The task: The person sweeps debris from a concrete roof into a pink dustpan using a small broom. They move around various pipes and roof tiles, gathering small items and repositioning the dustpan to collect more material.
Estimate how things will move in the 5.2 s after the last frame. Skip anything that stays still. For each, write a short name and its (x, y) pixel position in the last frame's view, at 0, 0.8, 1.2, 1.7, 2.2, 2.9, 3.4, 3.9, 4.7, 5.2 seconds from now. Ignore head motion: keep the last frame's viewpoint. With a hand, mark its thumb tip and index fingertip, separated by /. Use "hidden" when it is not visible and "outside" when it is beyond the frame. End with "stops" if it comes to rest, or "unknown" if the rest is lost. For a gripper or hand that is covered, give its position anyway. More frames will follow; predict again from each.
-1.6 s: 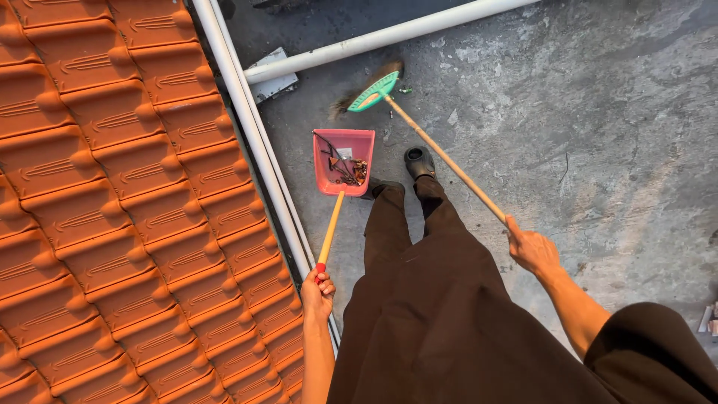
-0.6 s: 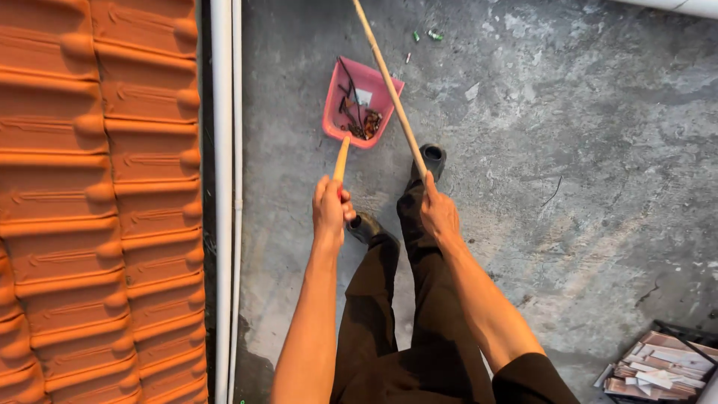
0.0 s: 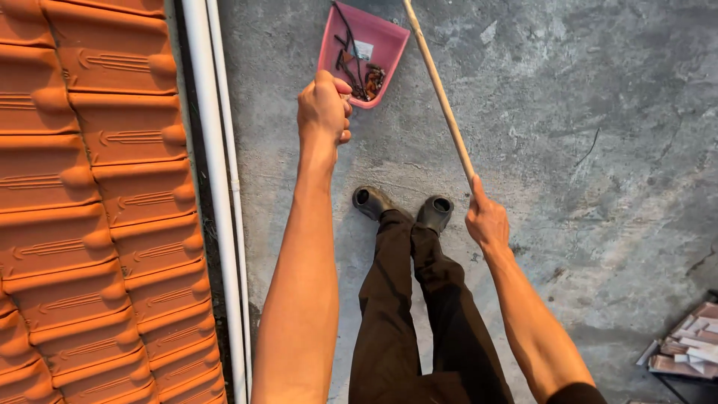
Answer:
green broom with wooden handle: (440, 92) (470, 111) (486, 84) (493, 115) (602, 89) (460, 53) (422, 79) outside outside outside
pink dustpan with yellow handle: (360, 58) (386, 65) (398, 56) (408, 49) (412, 52) (349, 59) (313, 82) (320, 48) (309, 18) (312, 33)
left hand: (327, 78)/(344, 88) (348, 90)/(366, 100) (360, 79)/(378, 89) (374, 75)/(389, 85) (380, 71)/(394, 83) (314, 132)/(331, 136) (335, 143)/(351, 150) (345, 113)/(359, 125) (341, 119)/(355, 113) (332, 120)/(350, 113)
right hand: (473, 199)/(476, 174) (496, 226)/(501, 204) (491, 187)/(500, 166) (493, 286)/(503, 266) (543, 163)/(558, 155) (456, 193)/(468, 173) (475, 257)/(484, 234) outside (560, 54)/(552, 20) (495, 112)/(488, 84)

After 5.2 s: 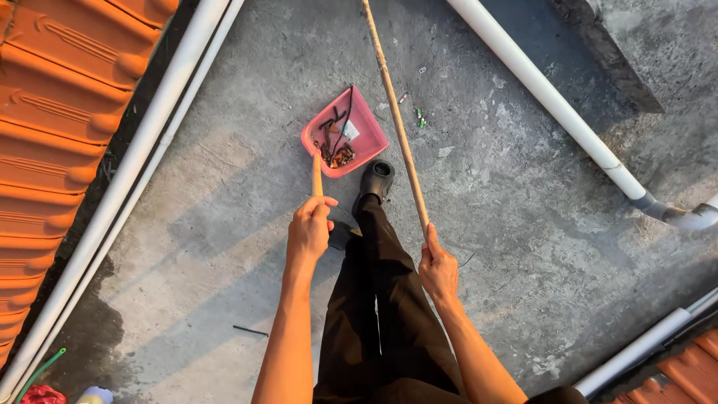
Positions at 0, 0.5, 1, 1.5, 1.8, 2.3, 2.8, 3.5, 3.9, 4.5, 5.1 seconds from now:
green broom with wooden handle: (397, 118) (388, 128) (366, 141) (374, 187) (312, 150) (398, 213) (368, 147) (476, 147) (478, 215) (510, 190) (410, 119)
pink dustpan with yellow handle: (342, 138) (339, 158) (312, 177) (241, 227) (250, 222) (273, 218) (302, 208) (340, 151) (382, 104) (392, 18) outside
left hand: (323, 206)/(337, 204) (326, 203)/(338, 205) (289, 258)/(303, 258) (262, 276)/(274, 276) (269, 292)/(264, 283) (282, 289)/(288, 291) (265, 301)/(269, 313) (268, 238)/(269, 248) (282, 156)/(278, 175) (304, 45)/(289, 49) (336, 28)/outside
right hand: (425, 245)/(430, 224) (419, 252)/(423, 231) (425, 268)/(428, 245) (446, 306)/(448, 282) (391, 241)/(387, 219) (485, 334)/(484, 309) (440, 258)/(435, 226) (496, 275)/(494, 254) (484, 358)/(488, 334) (413, 272)/(423, 267) (335, 220)/(341, 224)

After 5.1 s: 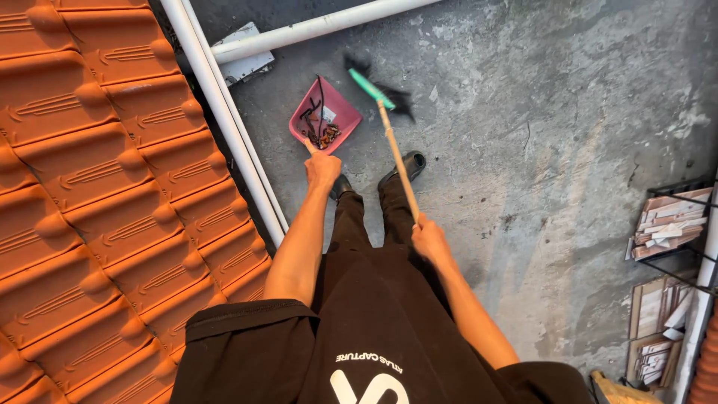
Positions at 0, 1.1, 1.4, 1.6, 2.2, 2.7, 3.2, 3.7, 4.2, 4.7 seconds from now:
green broom with wooden handle: (395, 148) (330, 182) (370, 163) (398, 147) (323, 207) (426, 134) (368, 174) (369, 164) (411, 165) (364, 135)
pink dustpan with yellow handle: (324, 118) (293, 147) (287, 152) (279, 163) (274, 174) (288, 160) (303, 150) (303, 150) (303, 161) (295, 186)
left hand: (330, 158)/(302, 141) (298, 187)/(288, 181) (281, 201)/(276, 203) (277, 214)/(273, 216) (277, 220)/(274, 222) (296, 209)/(293, 211) (322, 185)/(316, 186) (321, 187)/(314, 188) (305, 207)/(309, 209) (342, 251)/(355, 257)
right hand: (415, 225)/(419, 222) (400, 254)/(399, 239) (431, 257)/(430, 242) (439, 231)/(442, 218) (402, 259)/(400, 244) (448, 211)/(452, 210) (436, 253)/(433, 240) (410, 231)/(413, 224) (466, 253)/(468, 237) (481, 159)/(482, 152)

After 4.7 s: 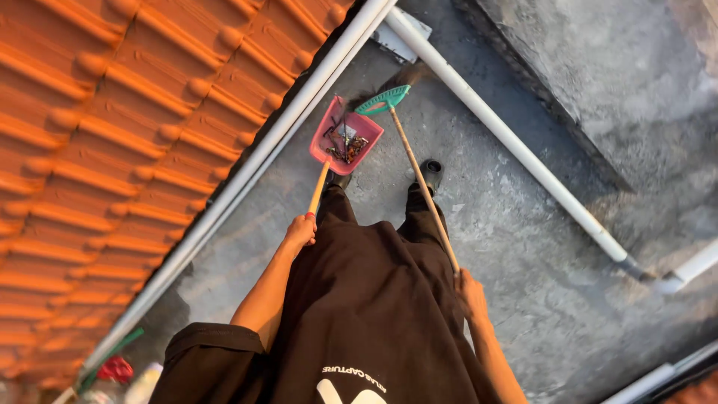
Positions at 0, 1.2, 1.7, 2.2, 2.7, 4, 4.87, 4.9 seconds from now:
green broom with wooden handle: (418, 174) (389, 171) (421, 181) (424, 177) (426, 166) (465, 196) (469, 178) (467, 173)
pink dustpan with yellow handle: (343, 141) (353, 236) (362, 234) (368, 231) (373, 224) (399, 207) (410, 202) (409, 203)
left hand: (311, 215)/(313, 228) (379, 287)/(389, 290) (385, 289)/(393, 289) (383, 286)/(390, 288) (382, 284)/(387, 284) (381, 267)/(385, 266) stops
right hand: (459, 275)/(462, 272) (431, 217)/(431, 207) (487, 251)/(489, 240) (485, 242)/(486, 231) (466, 210)/(465, 198) (527, 285)/(525, 268) (511, 272)/(510, 254) (505, 263)/(504, 244)

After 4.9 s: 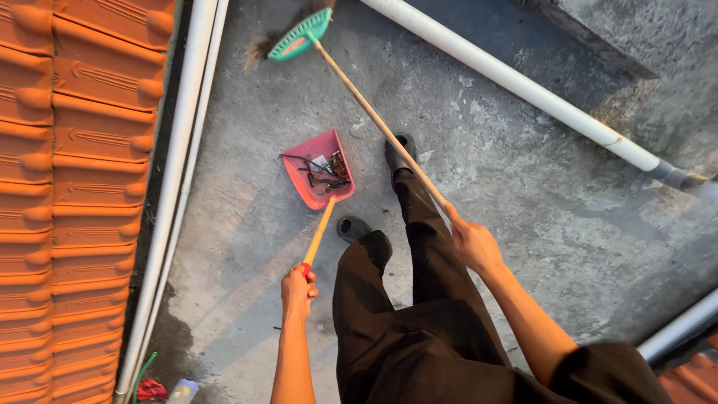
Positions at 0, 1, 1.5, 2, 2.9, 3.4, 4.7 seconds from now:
green broom with wooden handle: (372, 114) (420, 207) (459, 260) (439, 276) (424, 316) (436, 114) (685, 153)
pink dustpan with yellow handle: (320, 175) (345, 213) (354, 236) (351, 254) (303, 256) (339, 228) (494, 147)
left hand: (303, 266)/(308, 263) (304, 276)/(306, 278) (315, 298)/(315, 302) (303, 316)/(303, 319) (278, 307)/(278, 311) (311, 298)/(313, 300) (440, 253)/(443, 254)
right hand: (453, 228)/(448, 201) (425, 307)/(430, 289) (446, 362)/(452, 344) (438, 365)/(438, 349) outside/(440, 392) (484, 226)/(481, 198) outside

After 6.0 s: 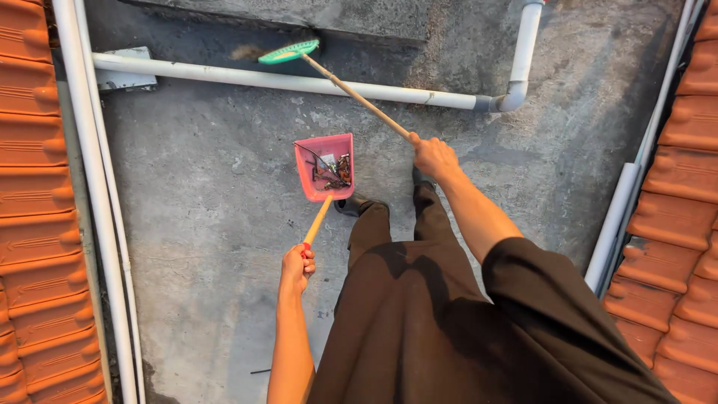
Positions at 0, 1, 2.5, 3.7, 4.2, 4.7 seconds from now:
green broom with wooden handle: (348, 90) (502, 101) (482, 198) (609, 231) (710, 211) (665, 147)
pink dustpan with yellow handle: (325, 173) (366, 156) (360, 240) (443, 219) (627, 170) (695, 117)
left hand: (303, 245)/(306, 247) (365, 239)/(369, 238) (372, 304)/(375, 304) (421, 295)/(425, 298) (575, 260)/(573, 257) (632, 156)/(631, 156)
right hand: (419, 147)/(414, 140) (552, 148)/(549, 145) (510, 266)/(511, 260) (641, 309)/(632, 305) outside (642, 226)/(636, 229)

